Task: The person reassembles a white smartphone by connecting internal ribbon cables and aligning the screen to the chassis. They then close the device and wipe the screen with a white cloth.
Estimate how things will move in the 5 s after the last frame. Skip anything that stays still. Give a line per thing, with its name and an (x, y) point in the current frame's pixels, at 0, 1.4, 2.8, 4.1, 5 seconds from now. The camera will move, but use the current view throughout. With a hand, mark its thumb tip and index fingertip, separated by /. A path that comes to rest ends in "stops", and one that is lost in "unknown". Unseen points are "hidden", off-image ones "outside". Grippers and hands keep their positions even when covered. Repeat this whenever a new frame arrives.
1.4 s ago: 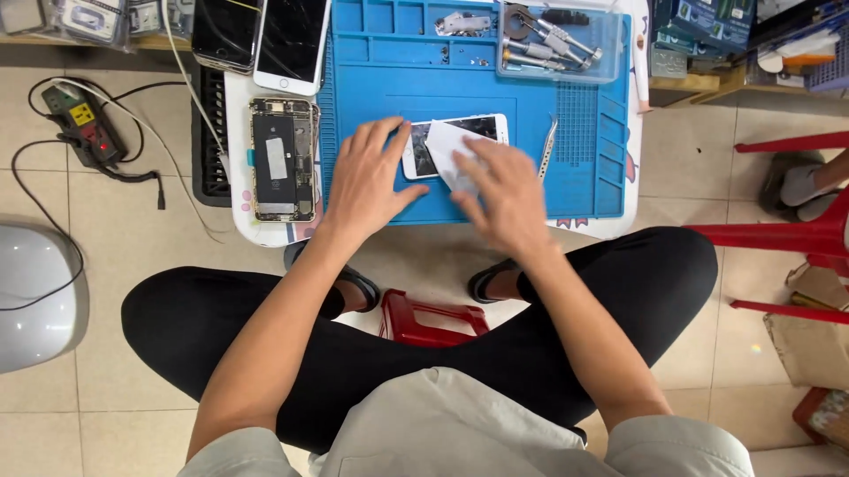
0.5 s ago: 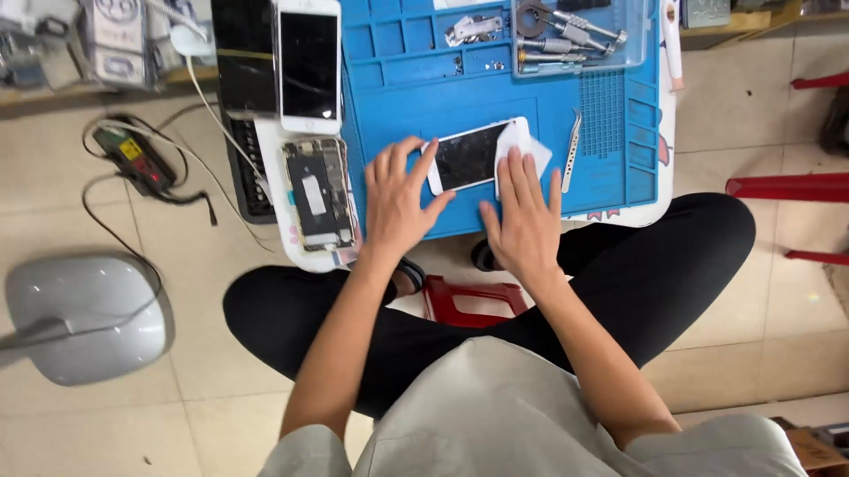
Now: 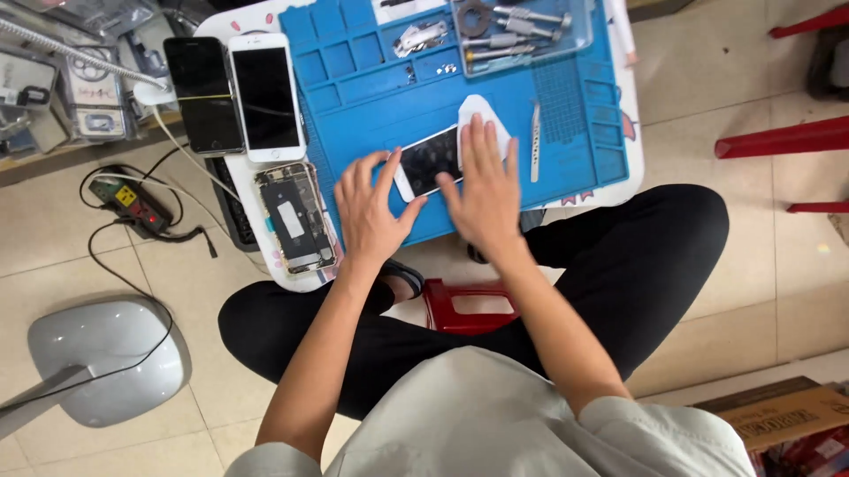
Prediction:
white cloth: (482, 129) (432, 138) (444, 168) (404, 154) (404, 161)
left hand: (425, 196)/(400, 150) (414, 194)/(391, 146) (415, 202)/(389, 173) (415, 202)/(395, 194) (382, 235)/(379, 234)
right hand: (437, 173)/(462, 125) (400, 199)/(406, 148) (436, 231)/(423, 185) (388, 218)/(384, 170) (401, 213)/(389, 173)

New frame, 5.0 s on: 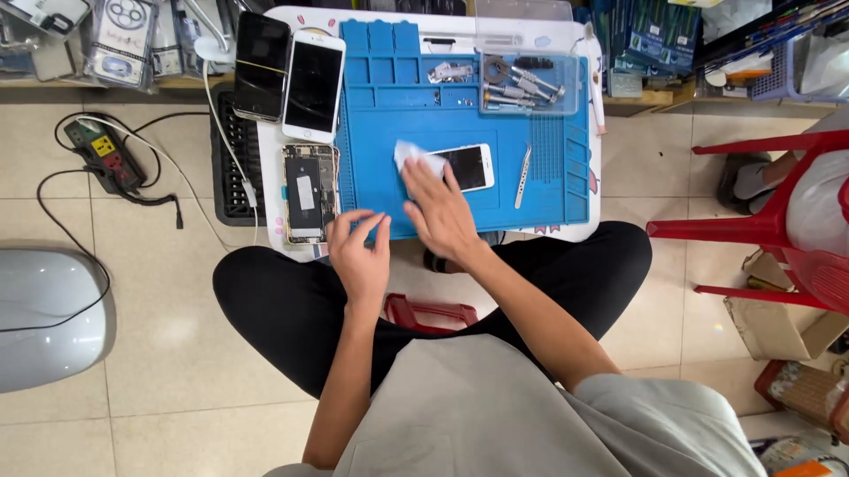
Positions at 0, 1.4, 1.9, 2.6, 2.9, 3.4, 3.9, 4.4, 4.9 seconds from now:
white cloth: (417, 162) (400, 177) (409, 168) (464, 167) (469, 173) (464, 147) (441, 167) (468, 169) (475, 163)
right hand: (403, 206)/(400, 169) (380, 213)/(386, 171) (392, 212)/(398, 171) (434, 202)/(464, 163) (449, 207)/(472, 169) (444, 176)/(464, 140) (420, 210)/(439, 167) (443, 206)/(465, 166) (440, 194)/(468, 155)

